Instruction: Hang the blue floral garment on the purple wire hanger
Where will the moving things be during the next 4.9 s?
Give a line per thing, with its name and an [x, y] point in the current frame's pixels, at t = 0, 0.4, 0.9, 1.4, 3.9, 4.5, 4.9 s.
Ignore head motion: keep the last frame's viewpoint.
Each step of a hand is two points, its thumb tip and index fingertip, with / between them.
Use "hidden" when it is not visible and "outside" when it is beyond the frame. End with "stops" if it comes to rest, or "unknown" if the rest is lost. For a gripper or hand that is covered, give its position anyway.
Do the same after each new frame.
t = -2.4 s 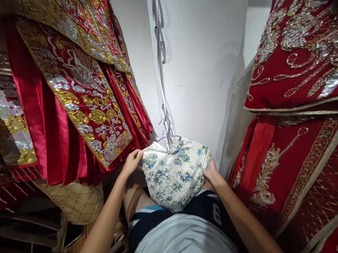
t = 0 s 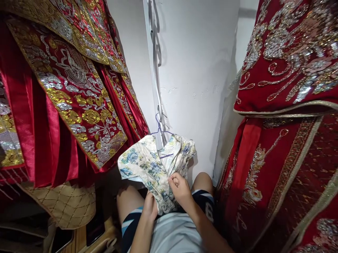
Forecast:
blue floral garment: [157, 169] [158, 168] [158, 169] [161, 166] [184, 196] [169, 199] [162, 186]
left hand: [161, 187]/[161, 177] [163, 188]/[163, 178] [156, 186]/[151, 181] [162, 180]/[163, 183] [167, 160]/[175, 155] [139, 208]/[139, 205] [133, 185]/[132, 188]
right hand: [170, 178]/[171, 183] [170, 179]/[172, 184] [168, 180]/[170, 187] [163, 139]/[164, 144] [170, 163]/[169, 168] [185, 182]/[178, 181] [169, 154]/[165, 153]

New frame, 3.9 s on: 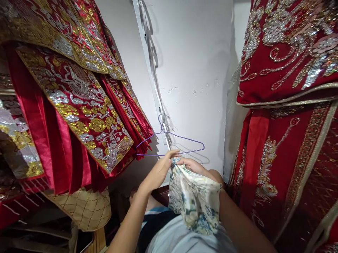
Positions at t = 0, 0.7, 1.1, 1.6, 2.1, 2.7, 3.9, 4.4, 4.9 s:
blue floral garment: [193, 197] [179, 200] [171, 187] [175, 180] [176, 178] [174, 174] [172, 162] [131, 205] [165, 168]
purple wire hanger: [168, 142] [168, 142] [168, 142] [173, 139] [171, 140] [169, 138] [153, 130] [143, 163] [171, 137]
left hand: [172, 162]/[180, 156] [151, 210]/[150, 207] [142, 188]/[142, 191] [143, 163]/[147, 160] [149, 151]/[151, 147] [146, 147]/[145, 147] [140, 148]/[138, 156] unknown
right hand: [176, 164]/[176, 169] [193, 182]/[186, 182] [175, 155]/[171, 154] [185, 152]/[191, 157] [197, 149]/[200, 128] [198, 144]/[198, 128] [194, 132]/[189, 132] [176, 173]/[175, 145] [190, 157]/[190, 141]

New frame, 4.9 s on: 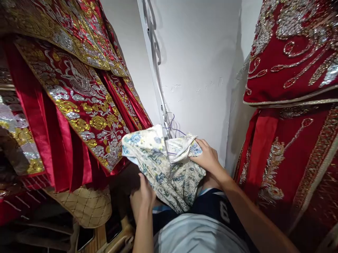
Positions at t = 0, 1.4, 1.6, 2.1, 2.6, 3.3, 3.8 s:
blue floral garment: [166, 167] [168, 168] [167, 167] [167, 173] [173, 172] [174, 172] [174, 167]
right hand: [192, 156]/[192, 141] [186, 182]/[183, 184] [183, 184]/[180, 187] [168, 141]/[170, 145] [171, 146]/[171, 148] [177, 148]/[181, 148] [181, 161]/[185, 160]

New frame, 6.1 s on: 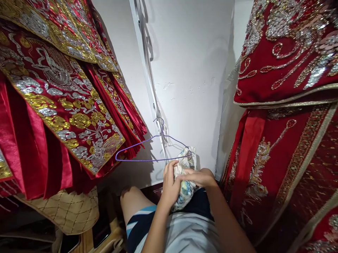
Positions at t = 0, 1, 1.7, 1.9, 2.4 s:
blue floral garment: [182, 177] [159, 178] [167, 181] [166, 182] [169, 182]
purple wire hanger: [157, 148] [161, 142] [171, 144] [169, 143] [173, 145]
left hand: [179, 176]/[179, 162] [131, 171]/[130, 177] [135, 180]/[133, 174] [134, 169]/[132, 161] [152, 149]/[153, 144]
right hand: [181, 170]/[179, 176] [173, 149]/[174, 152] [183, 158]/[188, 161] [183, 158]/[189, 161] [183, 162]/[185, 164]

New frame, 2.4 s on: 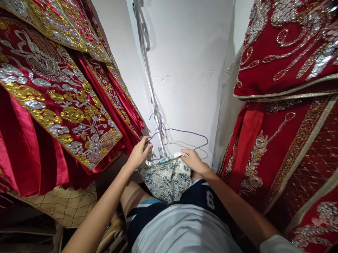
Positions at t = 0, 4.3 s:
blue floral garment: [167, 177] [155, 172]
purple wire hanger: [172, 141] [158, 137]
right hand: [181, 157]/[183, 159] [169, 180]/[175, 190]

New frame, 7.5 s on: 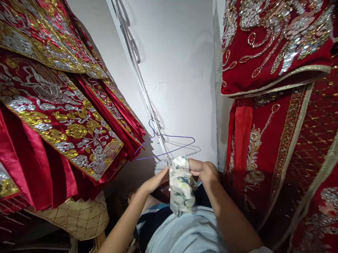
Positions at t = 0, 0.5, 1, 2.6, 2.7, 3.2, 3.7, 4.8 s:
blue floral garment: [181, 186] [182, 178] [158, 180] [170, 172] [170, 172] [140, 210] [161, 168] [163, 170]
purple wire hanger: [163, 145] [163, 145] [163, 145] [157, 139] [157, 139] [117, 175] [167, 134] [157, 139]
left hand: [170, 166]/[180, 168] [164, 188]/[160, 191] unknown

